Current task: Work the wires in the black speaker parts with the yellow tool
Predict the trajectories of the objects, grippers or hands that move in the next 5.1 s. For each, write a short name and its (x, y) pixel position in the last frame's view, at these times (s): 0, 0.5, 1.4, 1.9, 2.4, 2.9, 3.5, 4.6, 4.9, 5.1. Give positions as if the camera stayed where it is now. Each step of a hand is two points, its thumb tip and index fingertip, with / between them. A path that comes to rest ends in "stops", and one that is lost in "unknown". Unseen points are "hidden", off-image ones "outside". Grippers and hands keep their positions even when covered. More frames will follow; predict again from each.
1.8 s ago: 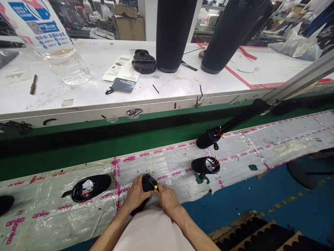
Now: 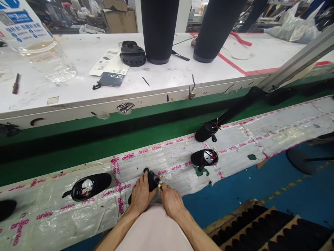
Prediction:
black speaker housing with wires: (149, 183) (150, 183) (150, 181) (152, 181) (152, 180) (154, 181) (154, 181) stops

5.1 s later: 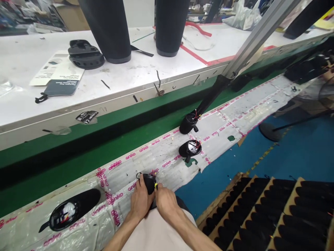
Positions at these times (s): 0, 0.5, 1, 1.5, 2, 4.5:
yellow-handled tool: (156, 185) (158, 193) (155, 185) (153, 186) (154, 185) (183, 125)
black speaker housing with wires: (149, 185) (148, 184) (145, 185) (144, 185) (145, 185) (103, 190)
black speaker housing with wires: (189, 123) (189, 123) (189, 123) (189, 123) (189, 123) (166, 133)
left hand: (152, 187)/(142, 174) (151, 188)/(140, 176) (148, 191)/(140, 173) (147, 192)/(139, 174) (147, 191)/(140, 173) (114, 190)/(95, 178)
right hand: (159, 190)/(158, 189) (162, 197)/(161, 196) (158, 189)/(157, 188) (156, 189)/(156, 188) (157, 188)/(157, 187) (176, 129)/(180, 131)

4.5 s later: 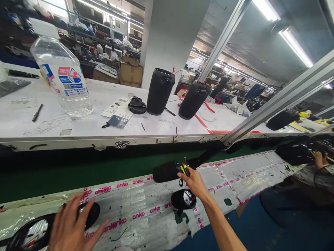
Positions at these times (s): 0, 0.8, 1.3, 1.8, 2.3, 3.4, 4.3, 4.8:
yellow-handled tool: (185, 170) (151, 234) (145, 238) (145, 238) (146, 235) (150, 239) stops
black speaker housing with wires: (168, 172) (136, 231) (137, 229) (138, 230) (138, 231) (136, 230) (139, 229) (139, 230)
left hand: (105, 217)/(98, 195) (136, 243)/(139, 219) (138, 241)/(139, 219) (138, 240)/(138, 217) (139, 240)/(138, 216) (136, 245)/(135, 216) (142, 236)/(137, 210) (142, 235)/(137, 210)
right hand: (179, 172)/(182, 175) (153, 240)/(151, 234) (148, 245)/(145, 244) (149, 248)/(146, 246) (152, 248)/(147, 241) (151, 246)/(149, 247) (150, 245)/(148, 244) (149, 247)/(146, 246)

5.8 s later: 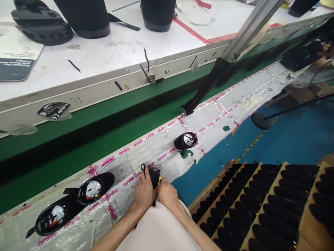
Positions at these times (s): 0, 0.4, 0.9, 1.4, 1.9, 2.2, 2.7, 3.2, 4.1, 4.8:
yellow-handled tool: (160, 179) (160, 178) (163, 182) (161, 178) (161, 178) (161, 179) (158, 178) (158, 179) (157, 179) (152, 175)
black speaker housing with wires: (153, 177) (153, 176) (151, 177) (151, 177) (151, 178) (152, 177) (149, 176) (149, 177) (149, 177) (146, 176)
right hand: (161, 184)/(161, 183) (162, 183)/(161, 182) (167, 189)/(164, 188) (162, 182)/(163, 183) (162, 182)/(163, 182) (162, 183)/(164, 183) (159, 182)/(161, 181) (159, 183)/(161, 183) (160, 181)/(161, 181) (156, 178)/(156, 175)

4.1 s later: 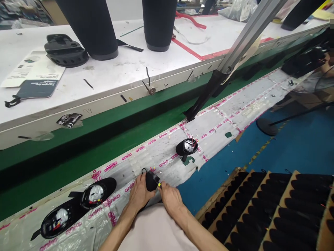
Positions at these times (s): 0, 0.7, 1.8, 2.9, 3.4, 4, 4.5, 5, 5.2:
yellow-handled tool: (159, 185) (154, 181) (155, 181) (157, 182) (157, 182) (155, 181) (156, 184) (169, 181) (169, 182)
right hand: (161, 188)/(162, 188) (158, 184)/(158, 181) (156, 184)/(158, 182) (158, 185)/(160, 186) (159, 185)/(160, 186) (159, 185)/(159, 183) (157, 187)/(159, 185) (166, 183)/(165, 184) (168, 184)/(168, 184)

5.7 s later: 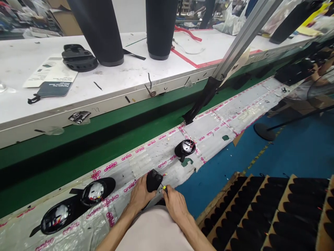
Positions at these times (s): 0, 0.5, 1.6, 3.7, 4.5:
yellow-handled tool: (164, 188) (163, 184) (159, 182) hidden (181, 147)
right hand: (165, 191)/(165, 191) (165, 188)/(165, 188) (163, 185)/(162, 183) unknown

